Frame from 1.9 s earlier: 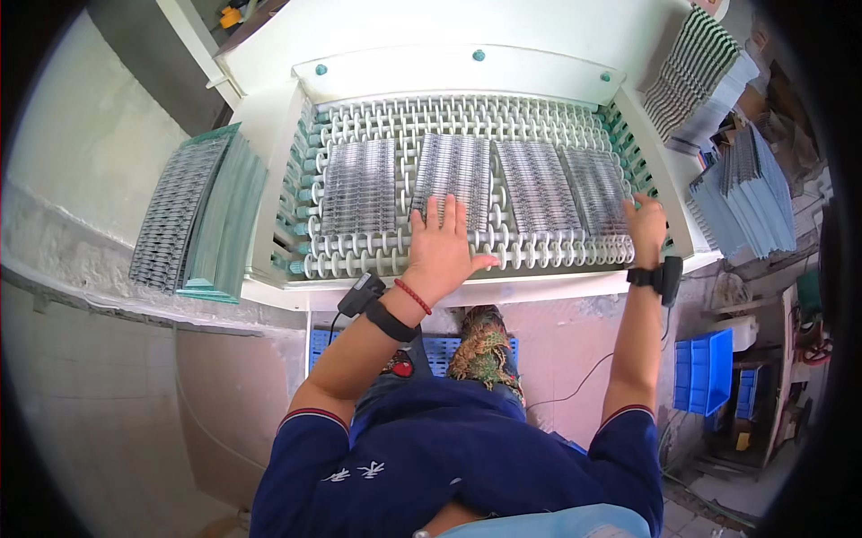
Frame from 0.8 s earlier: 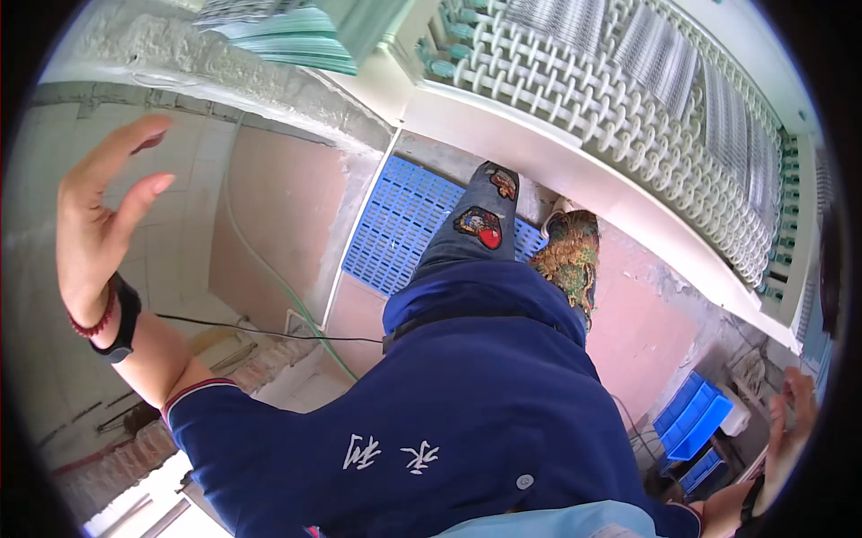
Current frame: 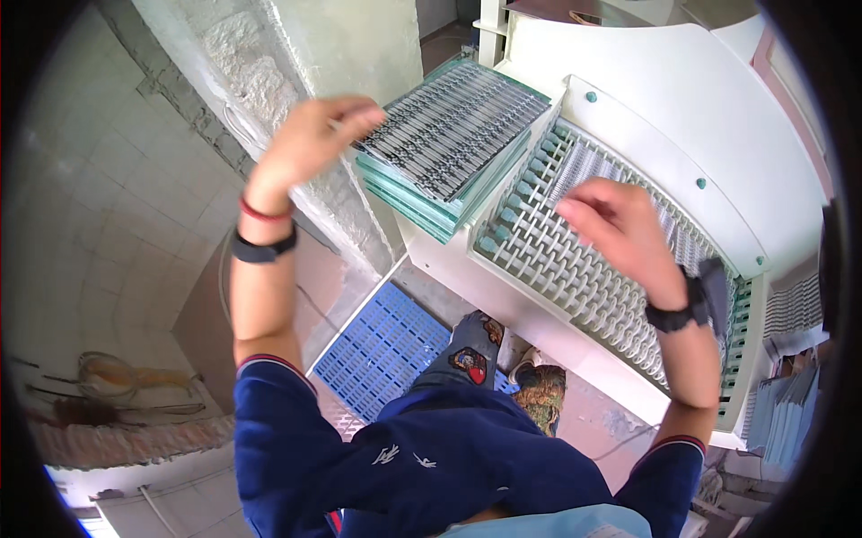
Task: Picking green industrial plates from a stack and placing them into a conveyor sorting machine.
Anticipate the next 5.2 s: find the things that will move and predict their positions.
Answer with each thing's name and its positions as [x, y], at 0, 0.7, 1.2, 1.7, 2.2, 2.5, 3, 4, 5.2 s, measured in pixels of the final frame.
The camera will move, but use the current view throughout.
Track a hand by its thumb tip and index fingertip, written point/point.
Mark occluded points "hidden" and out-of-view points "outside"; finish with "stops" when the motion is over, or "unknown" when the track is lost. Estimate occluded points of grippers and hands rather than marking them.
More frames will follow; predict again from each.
silver patterned plate: [451, 125] [562, 195] [601, 363] [622, 293] [625, 278] [636, 266] [636, 258] [635, 246] [645, 205]
silver patterned plate: hidden hidden hidden [542, 241] [554, 230] [592, 164] stops
silver patterned plate: hidden [438, 124] [438, 124] [438, 124] [438, 124] [438, 124] [510, 144] [711, 332] [728, 308]
silver patterned plate: hidden hidden hidden hidden hidden hidden [401, 117] [401, 117] [468, 121]
left hand: [376, 114]/[364, 102] [476, 279]/[452, 217] [558, 360]/[573, 365] [548, 261]/[536, 227] [556, 292]/[566, 257] [394, 171]/[342, 139] [465, 222]/[427, 178] [610, 311]/[615, 266] [437, 185]/[391, 145]
right hand: [564, 213]/[573, 214] [616, 241]/[609, 252] [605, 401]/[599, 402] [632, 320]/[646, 319] [604, 313]/[631, 300] [586, 272]/[604, 255] [567, 176]/[559, 200] [713, 361]/[717, 364] [522, 158]/[515, 182]

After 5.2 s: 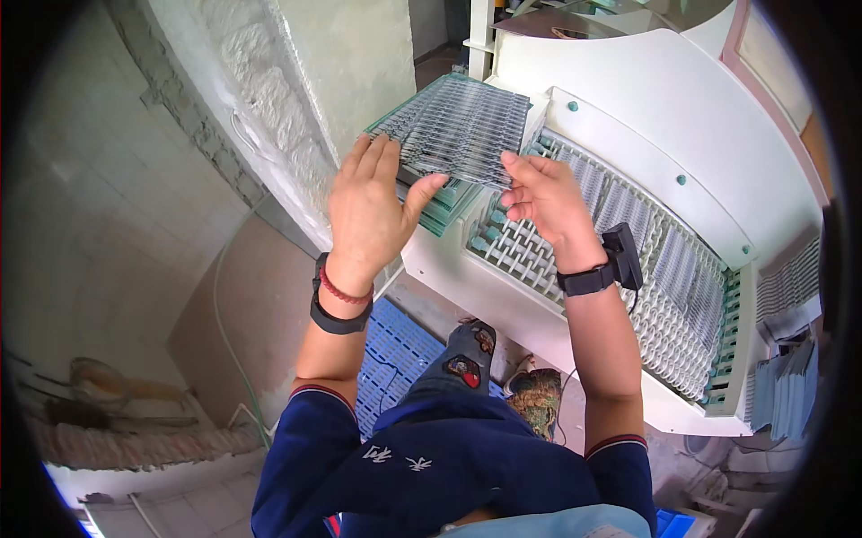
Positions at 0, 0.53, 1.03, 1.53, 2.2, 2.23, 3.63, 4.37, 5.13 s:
silver patterned plate: [461, 130] [556, 264] [613, 300] [606, 280] [643, 204] stops
silver patterned plate: hidden hidden [564, 254] [602, 182] stops
silver patterned plate: hidden [438, 130] [438, 130] [438, 130] [458, 135] [459, 135] [680, 288] [723, 274] [723, 274]
silver patterned plate: hidden hidden hidden hidden hidden hidden [595, 286] [678, 266] [686, 240]
silver patterned plate: hidden hidden hidden hidden hidden hidden hidden [540, 294] [598, 307]
left hand: [433, 176]/[393, 143] [497, 334]/[497, 316] [543, 334]/[560, 293] [544, 320]/[555, 273] [435, 186]/[387, 146] [441, 191]/[391, 149] [532, 290]/[548, 279] [515, 288]/[529, 275] [522, 260]/[511, 219]
right hand: [507, 154]/[502, 177] [587, 301]/[582, 315] [625, 340]/[635, 339] [593, 319]/[618, 301] [495, 167]/[499, 180] [495, 165]/[496, 182] [686, 328]/[687, 331] [656, 305]/[663, 292] [618, 333]/[626, 336]

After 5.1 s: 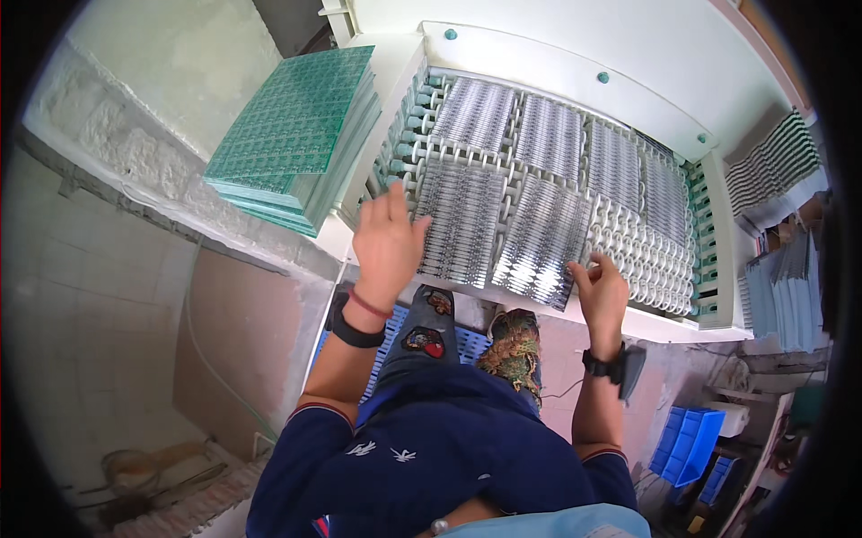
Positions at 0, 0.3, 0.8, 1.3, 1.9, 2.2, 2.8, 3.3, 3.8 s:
silver patterned plate: [543, 241] [541, 230] [535, 217] [547, 160] stops
silver patterned plate: [455, 221] [449, 208] [472, 134] stops
green patterned plate: [290, 118] [290, 118] [290, 118] [293, 117] [393, 161] [522, 265] [628, 205] [622, 181] [622, 181]
green patterned plate: hidden hidden hidden hidden hidden hidden [476, 248] [517, 261] [526, 265]
left hand: [429, 223]/[400, 183] [466, 278]/[471, 236] [436, 284]/[418, 221] [253, 173]/[216, 165] [295, 301]/[265, 249] [434, 278]/[471, 265] [439, 280]/[449, 260] [479, 282]/[489, 270] [449, 266]/[457, 254]
right hand: [570, 267]/[582, 267] [527, 288]/[550, 253] [530, 276]/[547, 245] [362, 149]/[378, 139] [470, 202]/[463, 203] [555, 308]/[545, 308] [651, 247]/[654, 246] [564, 301]/[557, 306] [563, 316]/[556, 320]

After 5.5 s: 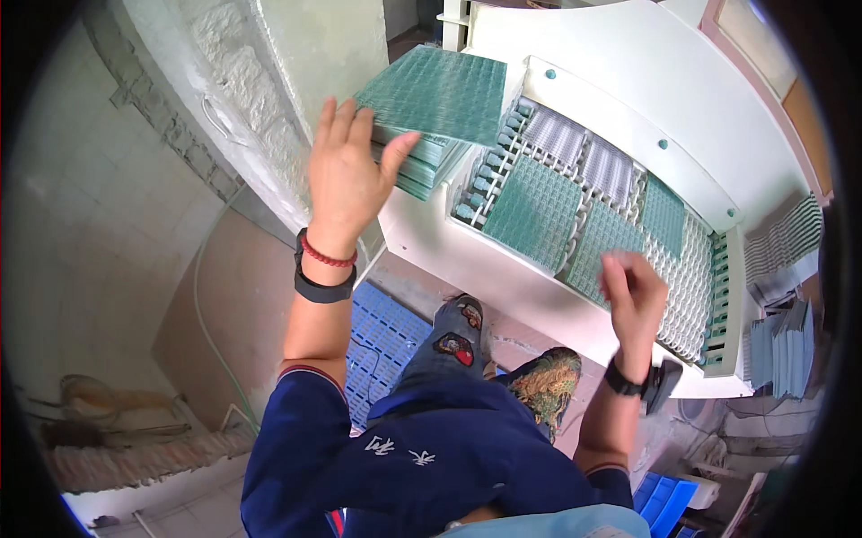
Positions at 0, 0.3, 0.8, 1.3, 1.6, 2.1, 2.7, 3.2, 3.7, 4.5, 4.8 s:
green patterned plate: [438, 94] [457, 98] [529, 151] [609, 271] [668, 264] [697, 209] stops
green patterned plate: hidden hidden hidden hidden [568, 259] [542, 262] [565, 242] hidden hidden [586, 280] [614, 277]
green patterned plate: hidden hidden [410, 96] [410, 96] [410, 96] [410, 96] [410, 96] [433, 102] [461, 111] [538, 249] [543, 235]
left hand: [411, 140]/[363, 111] [436, 165]/[397, 125] [426, 219]/[405, 174] [531, 306]/[552, 304] [512, 292]/[528, 289] [488, 297]/[503, 294] [367, 171]/[361, 160] unknown
right hand: [608, 260]/[606, 263] [527, 126]/[526, 147] [597, 206]/[591, 215] [613, 333]/[608, 335] [669, 325]/[662, 327] [661, 308]/[663, 308] [603, 299]/[597, 301] unknown

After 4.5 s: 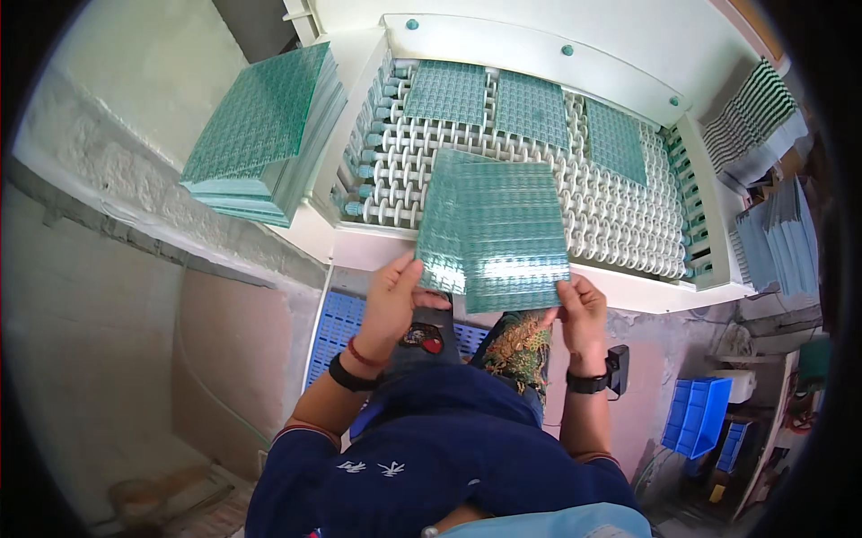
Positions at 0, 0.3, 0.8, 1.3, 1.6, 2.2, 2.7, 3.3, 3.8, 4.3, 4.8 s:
green patterned plate: [515, 235] [550, 220] [544, 197] [540, 121] stops
green patterned plate: [447, 219] [447, 203] [439, 182] [441, 96] stops
green patterned plate: [259, 114] [259, 114] [259, 114] [259, 114] [265, 110] [620, 162] [626, 179] [620, 150] stops
green patterned plate: hidden hidden hidden hidden hidden [255, 115] [255, 115] [266, 115] [449, 174] [514, 239] [561, 222]
green patterned plate: hidden hidden hidden hidden hidden hidden hidden hidden hidden [454, 231] [447, 203]
left hand: [419, 262]/[435, 248] [414, 246]/[394, 211] [462, 245]/[456, 202] [226, 169]/[177, 160] [226, 174]/[195, 165] [193, 184]/[189, 166] [187, 187]/[184, 171] [233, 185]/[208, 171] [350, 288]/[363, 258] [423, 282]/[440, 278] [388, 246]/[399, 249]
right hand: [561, 282]/[552, 282] [588, 271]/[605, 262] [524, 254]/[554, 220] [485, 216]/[504, 185] [327, 134]/[348, 126] [662, 224]/[657, 221] [624, 222]/[639, 206] [383, 133]/[389, 127] [527, 233]/[524, 245] [568, 280]/[561, 285] [603, 275]/[594, 277]

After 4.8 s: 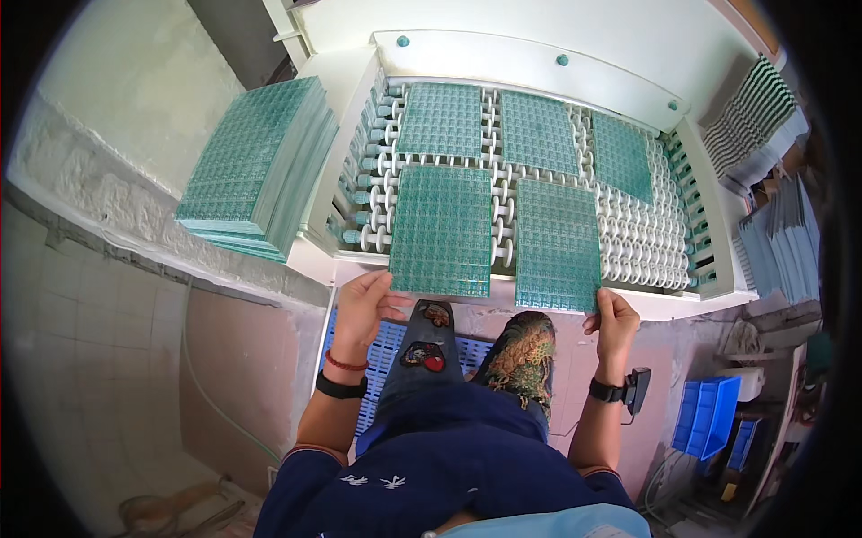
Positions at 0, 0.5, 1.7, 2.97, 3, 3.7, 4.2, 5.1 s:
green patterned plate: [558, 245] [537, 154] stops
green patterned plate: [442, 230] [444, 130] stops
green patterned plate: [246, 152] [246, 152] [548, 170] [615, 194] stops
bunch of green patterned plates: hidden hidden [245, 157] [245, 164] [246, 165] [481, 249] [485, 271] [487, 259]
left hand: [385, 274]/[397, 275] [200, 259]/[175, 251] [214, 235]/[198, 202] [232, 230]/[193, 218] [237, 231]/[196, 217] [389, 311]/[424, 294] [443, 310]/[455, 302] [441, 290]/[443, 287]
right hand: [604, 291]/[595, 293] [641, 289]/[638, 288] [621, 221]/[615, 219] [395, 188]/[410, 159] [372, 178]/[391, 155] [546, 298]/[533, 304] [538, 311]/[536, 311] [539, 304]/[537, 301]

